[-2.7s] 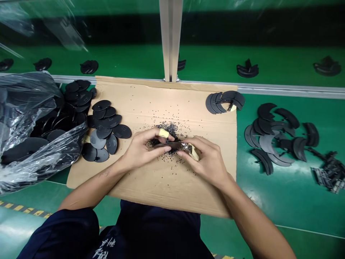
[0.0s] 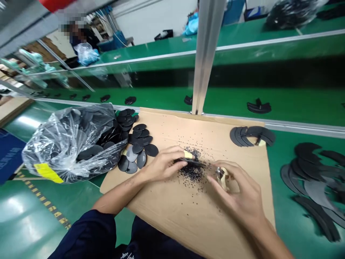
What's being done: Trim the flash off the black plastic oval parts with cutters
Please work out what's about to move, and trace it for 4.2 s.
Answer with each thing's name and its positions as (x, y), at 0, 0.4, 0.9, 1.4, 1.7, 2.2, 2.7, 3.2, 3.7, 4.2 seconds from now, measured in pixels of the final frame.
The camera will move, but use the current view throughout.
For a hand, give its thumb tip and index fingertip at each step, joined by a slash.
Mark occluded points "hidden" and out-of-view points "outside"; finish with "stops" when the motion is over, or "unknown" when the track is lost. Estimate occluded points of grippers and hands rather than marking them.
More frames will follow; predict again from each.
yellow-handled cutters: (223, 177) (214, 184) (209, 177) (216, 175) (234, 174) (227, 175) (233, 173) (233, 173) (226, 175) (225, 175)
black oval part with curved rim: (192, 163) (195, 179) (165, 102) (153, 106) stops
black curved plastic part: (189, 100) (189, 100) (189, 100) (189, 106) (184, 112) (204, 183) (212, 179) (215, 176) (213, 177) (210, 176)
black plastic oval disc: hidden hidden hidden hidden hidden hidden hidden (190, 171) (196, 168) (196, 168)
left hand: (188, 164)/(195, 160) (195, 174)/(200, 173) (167, 100)/(166, 97) (195, 99)/(192, 95) (180, 110)/(184, 106) (192, 171)/(199, 172) unknown
right hand: (210, 173)/(211, 166) (208, 179)/(205, 174) (211, 175)/(207, 163) (214, 173)/(208, 162) (218, 169)/(215, 153) (207, 175)/(207, 172) (213, 169)/(213, 168) (213, 171)/(212, 164) (208, 171)/(212, 172) (206, 173)/(214, 177)

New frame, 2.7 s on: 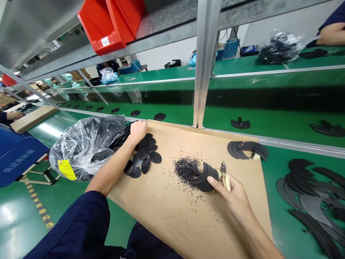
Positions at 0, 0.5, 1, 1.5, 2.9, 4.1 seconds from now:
yellow-handled cutters: (225, 178) (226, 178) (221, 180) (219, 181) (212, 193) (206, 185)
black curved plastic part: (206, 179) (209, 177) (207, 180) (205, 179) (197, 180) (191, 177)
right hand: (208, 173)/(209, 174) (208, 175)/(208, 171) (204, 176)/(208, 178) (203, 177)/(210, 183) (201, 186)/(197, 182) (205, 184)/(200, 174)

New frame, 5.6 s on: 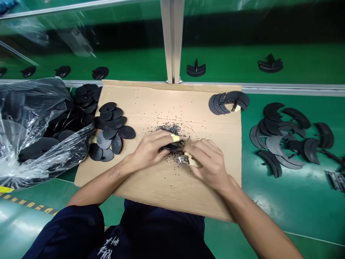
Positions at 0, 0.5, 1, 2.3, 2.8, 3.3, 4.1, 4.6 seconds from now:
yellow-handled cutters: (188, 160) (191, 149) (192, 152) (191, 145) (190, 150) (188, 151) (205, 141) (209, 141)
black curved plastic part: (174, 147) (176, 151) (178, 155) (117, 55) (107, 63) stops
black curved plastic part: (196, 70) (196, 70) (196, 70) (196, 70) (196, 70) (193, 100) (188, 142) (188, 141)
black plastic oval disc: (169, 147) (171, 150) (173, 154) (113, 53) (107, 62) stops
left hand: (172, 144)/(180, 140) (176, 153)/(179, 144) (175, 154)/(181, 146) (128, 65)/(129, 67) (164, 62)/(164, 63) unknown
right hand: (188, 151)/(182, 152) (194, 145)/(187, 141) (193, 145)/(186, 143) (193, 143)/(187, 137) (194, 149)/(187, 142) (193, 150)/(187, 145) (186, 142)/(191, 144) (187, 140)/(198, 145)

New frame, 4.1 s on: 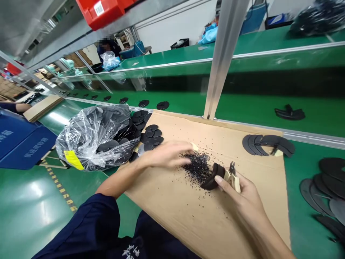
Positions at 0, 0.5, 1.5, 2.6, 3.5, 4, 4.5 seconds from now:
yellow-handled cutters: (234, 178) (239, 180) (234, 183) (229, 191) (226, 191) (217, 186) (217, 187)
black curved plastic part: (213, 178) (213, 176) (212, 181) (206, 180) (204, 182) (196, 180) (196, 183)
black plastic oval disc: hidden (167, 132) (203, 171) (200, 175) (198, 175) (195, 175) (196, 178)
left hand: (184, 154)/(188, 151) (168, 136)/(171, 130) (203, 168)/(205, 159) (210, 183)/(214, 171) (206, 182)/(213, 172) (205, 183)/(209, 176) (204, 186)/(210, 179)
right hand: (214, 174)/(218, 179) (216, 173)/(227, 182) (217, 175)/(221, 178) (216, 182)/(213, 178) (210, 182)/(210, 178) (216, 182)/(210, 173) (223, 180)/(215, 176)

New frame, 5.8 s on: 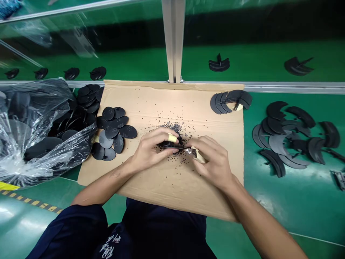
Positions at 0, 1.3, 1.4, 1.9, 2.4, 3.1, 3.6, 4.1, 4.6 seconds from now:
yellow-handled cutters: (195, 153) (194, 152) (194, 153) (193, 151) (205, 154) (197, 151) (196, 154) (189, 157) (189, 156)
black curved plastic part: (174, 145) (178, 152) (178, 152) (181, 154) (182, 149) (164, 112) (132, 68) (128, 71) (128, 71)
black plastic oval disc: (168, 145) (173, 150) (173, 151) (176, 154) (172, 147) (161, 110) (131, 67) (127, 69) (127, 70)
left hand: (177, 147)/(179, 141) (178, 153)/(180, 146) (177, 153)/(180, 147) (177, 155)/(184, 152) (174, 150)/(178, 145) (154, 105)/(157, 107) (133, 50)/(134, 53) (128, 65)/(123, 61) (127, 60)/(126, 60)
right hand: (190, 149)/(183, 146) (201, 143)/(191, 144) (201, 144)/(191, 145) (200, 148)/(192, 145) (190, 155)/(190, 144) (197, 145)/(188, 140) (198, 150)/(189, 145) (197, 153)/(186, 149) (194, 155)/(187, 151)

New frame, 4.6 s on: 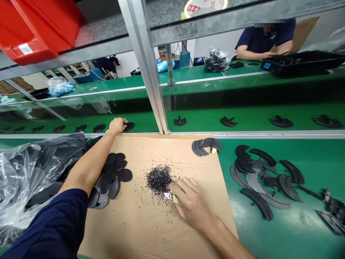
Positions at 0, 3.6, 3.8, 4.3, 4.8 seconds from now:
yellow-handled cutters: (172, 196) (184, 177) (184, 179) (187, 186) (186, 183)
black curved plastic part: (128, 127) (113, 128) stops
black curved plastic part: (180, 121) (180, 183) (179, 185) (175, 192) (177, 188)
black plastic oval disc: (128, 126) (113, 127) stops
black plastic oval disc: hidden (151, 165) (150, 168) (155, 180) (158, 179)
left hand: (129, 120)/(128, 120) (150, 165)/(151, 152) (149, 165)/(150, 158) (152, 175)/(150, 170) (158, 181)/(159, 171)
right hand: (178, 195)/(170, 191) (170, 174)/(175, 176) (169, 175)/(174, 176) (173, 182)/(175, 185) (171, 180)/(175, 181)

